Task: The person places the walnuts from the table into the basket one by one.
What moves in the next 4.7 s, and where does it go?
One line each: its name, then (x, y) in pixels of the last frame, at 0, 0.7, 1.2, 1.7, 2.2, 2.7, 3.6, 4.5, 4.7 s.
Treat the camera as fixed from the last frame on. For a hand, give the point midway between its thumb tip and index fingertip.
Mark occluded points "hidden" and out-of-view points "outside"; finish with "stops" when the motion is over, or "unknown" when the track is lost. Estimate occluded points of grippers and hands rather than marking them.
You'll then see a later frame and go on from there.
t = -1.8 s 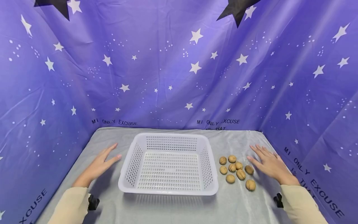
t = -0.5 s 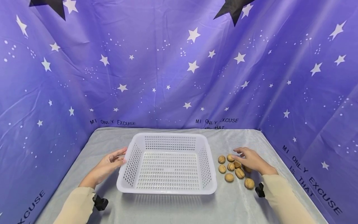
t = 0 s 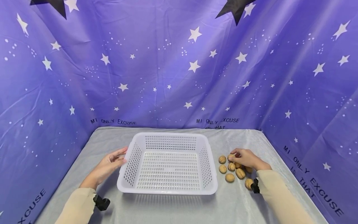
tan walnut: (232, 158) (230, 148) (214, 136) (181, 138) (156, 152) (153, 156) stops
right hand: (233, 158) (232, 148) (216, 136) (181, 140) (157, 153) (153, 156) (168, 145) (216, 143) (222, 149)

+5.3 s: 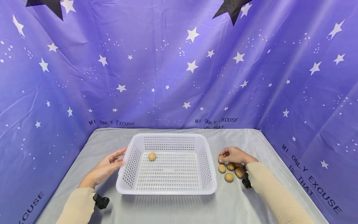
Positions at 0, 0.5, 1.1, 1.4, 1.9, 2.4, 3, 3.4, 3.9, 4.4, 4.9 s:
tan walnut: (222, 159) (221, 149) (206, 136) (189, 135) (168, 145) (163, 154) stops
right hand: (223, 160) (222, 148) (207, 136) (190, 136) (168, 146) (163, 155) (162, 156) (166, 152) (177, 144) (205, 139) (220, 154)

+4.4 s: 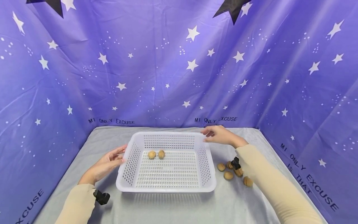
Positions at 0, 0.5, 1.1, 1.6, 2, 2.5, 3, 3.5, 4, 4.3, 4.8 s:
tan walnut: (221, 167) (221, 167) (221, 167) (222, 159) (218, 144) (198, 140) (179, 144) (172, 152) stops
right hand: (205, 138) (220, 152) (222, 169) (223, 159) (219, 145) (199, 141) (180, 145) (172, 153) (171, 155) (173, 152) (181, 144)

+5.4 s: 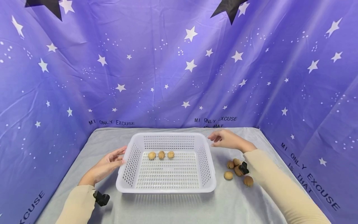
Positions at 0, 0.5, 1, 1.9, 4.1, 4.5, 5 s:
tan walnut: (230, 165) (230, 165) (230, 165) (219, 143) (180, 155) stops
right hand: (213, 143) (226, 154) (230, 166) (220, 145) unknown

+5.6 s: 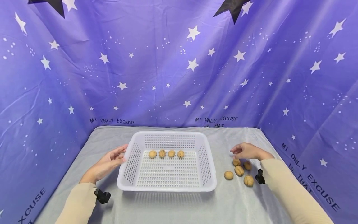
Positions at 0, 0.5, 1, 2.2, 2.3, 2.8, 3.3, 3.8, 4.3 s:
tan walnut: (236, 162) (236, 162) (232, 146) (160, 153) (157, 155) (147, 164) (144, 166) stops
right hand: (235, 156) (237, 162) (232, 146) (160, 153) (156, 156) (146, 164) (146, 164) (154, 154) (177, 149)

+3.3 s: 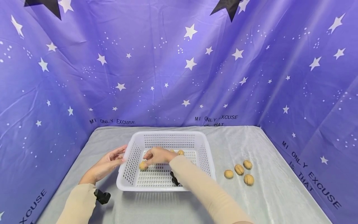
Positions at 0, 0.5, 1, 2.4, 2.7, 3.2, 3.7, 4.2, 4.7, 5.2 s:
tan walnut: (229, 174) hidden hidden (229, 174) (226, 167) (217, 147) (181, 149) (156, 160) (153, 165) (153, 166)
right hand: (145, 164) (153, 154) (176, 149) (229, 174) (227, 167) (218, 148) (182, 150) (156, 161) (153, 167) (155, 161)

